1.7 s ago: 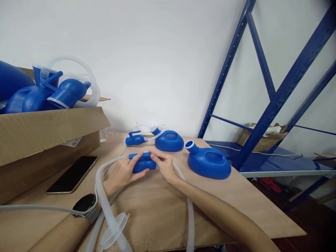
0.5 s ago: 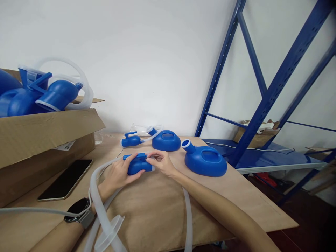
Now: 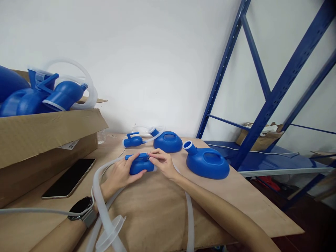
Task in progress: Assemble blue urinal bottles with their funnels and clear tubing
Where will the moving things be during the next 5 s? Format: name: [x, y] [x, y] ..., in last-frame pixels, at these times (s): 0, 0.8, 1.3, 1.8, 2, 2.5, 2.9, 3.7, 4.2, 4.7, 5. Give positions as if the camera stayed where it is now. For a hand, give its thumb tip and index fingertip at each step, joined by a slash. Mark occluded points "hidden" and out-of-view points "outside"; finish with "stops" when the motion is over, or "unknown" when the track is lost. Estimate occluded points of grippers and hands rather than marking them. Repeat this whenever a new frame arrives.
blue funnel with handle: [141, 165] [141, 165] [141, 160] [153, 155] [153, 156] [157, 148] [155, 154] [155, 156] [155, 159] stops
clear tubing with cap: [97, 179] [97, 179] [97, 179] [95, 178] [92, 179] [86, 179] [90, 180] [92, 181] [90, 178] [85, 179] [84, 180]
left hand: [143, 170]/[138, 153] [143, 172]/[139, 155] [143, 165]/[135, 145] [142, 176]/[134, 175] [140, 167]/[133, 168] [137, 154]/[134, 158] [142, 161]/[141, 163] [141, 164]/[144, 163] [144, 162]/[145, 161] [139, 161]/[140, 165] [139, 164]/[141, 168]
right hand: [148, 159]/[147, 155] [147, 159]/[147, 156] [147, 163]/[146, 148] [157, 155]/[159, 144] [155, 161]/[162, 141] [164, 147]/[164, 142] [162, 151]/[161, 143] [159, 152]/[162, 146] [158, 155]/[160, 145] stops

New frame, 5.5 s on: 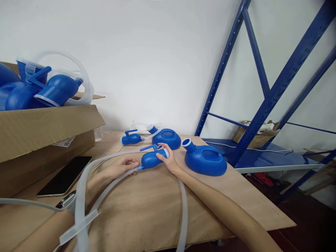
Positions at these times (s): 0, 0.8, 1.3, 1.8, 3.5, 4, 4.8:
clear tubing with cap: [83, 178] [92, 177] [93, 176] [92, 176] [87, 176] [84, 177] [83, 178]
left hand: [141, 162]/[138, 167] [140, 165]/[142, 168] [137, 168]/[142, 169] [137, 163]/[138, 164] [133, 166]/[134, 167] [136, 166]/[131, 171] [137, 166]/[134, 174]

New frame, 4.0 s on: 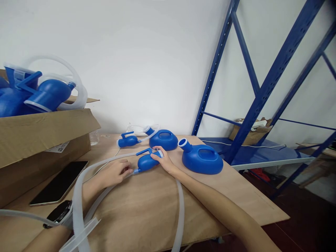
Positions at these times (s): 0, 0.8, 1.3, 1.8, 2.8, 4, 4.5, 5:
clear tubing with cap: [80, 182] [78, 184] [83, 182] [86, 182] [91, 176] [87, 178] stops
left hand: [133, 169]/[128, 174] [134, 169]/[131, 176] [137, 168]/[135, 175] [137, 170]/[137, 176] [131, 168]/[136, 170] [141, 166]/[138, 173] stops

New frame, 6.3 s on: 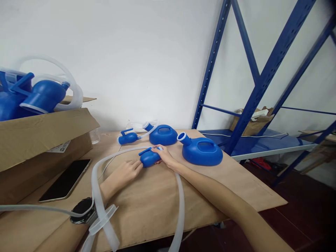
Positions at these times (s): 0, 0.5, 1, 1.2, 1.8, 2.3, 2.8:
left hand: [137, 167]/[140, 169] [137, 164]/[139, 167] [131, 167]/[136, 167] [133, 168]/[137, 168] [129, 167]/[133, 167] [136, 167]/[135, 164] [135, 163]/[138, 163]

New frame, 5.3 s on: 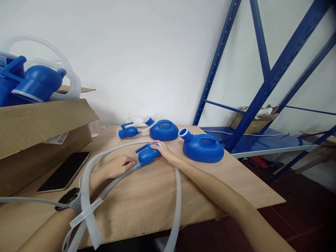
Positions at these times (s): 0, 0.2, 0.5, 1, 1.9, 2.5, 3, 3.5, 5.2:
blue funnel with handle: [148, 155] [148, 154] [148, 155] [148, 155] [148, 155] [152, 152] [152, 155] [153, 151] [159, 132]
clear tubing with cap: [86, 173] [84, 174] [85, 174] [86, 173] [92, 171] [90, 170] [87, 171] [89, 171] [89, 162]
left hand: [138, 163]/[133, 170] [137, 161]/[136, 167] [137, 161]/[138, 165] [139, 162]/[134, 169] [139, 162]/[136, 169] [141, 157]/[133, 166] [141, 163]/[133, 168] [142, 154]/[136, 163] [130, 148]/[128, 152]
right hand: [150, 145]/[150, 144] [150, 145]/[150, 144] [150, 145]/[151, 144] [150, 145]/[150, 144] [150, 145]/[151, 143] [155, 144]/[155, 138] [157, 151]/[157, 140] [159, 144]/[158, 137] [167, 129]/[167, 124]

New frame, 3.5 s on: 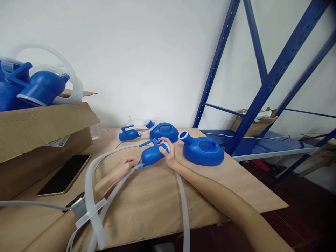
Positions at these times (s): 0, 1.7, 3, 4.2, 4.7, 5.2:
blue funnel with handle: [154, 154] [159, 135] [196, 106] [151, 149] stops
clear tubing with cap: [89, 174] [89, 165] [120, 146] [108, 173] [103, 160] hidden
blue urinal bottle: [203, 150] [203, 150] [203, 150] [203, 150] [204, 146] [185, 161]
left hand: [143, 157]/[136, 166] [130, 150]/[129, 155] [122, 152]/[120, 156] [153, 178]/[158, 175] [132, 146]/[132, 137] unknown
right hand: [160, 147]/[159, 140] [167, 132]/[168, 126] [197, 107]/[219, 98] [169, 137]/[169, 127] [194, 133]/[201, 131] [168, 150]/[169, 138]

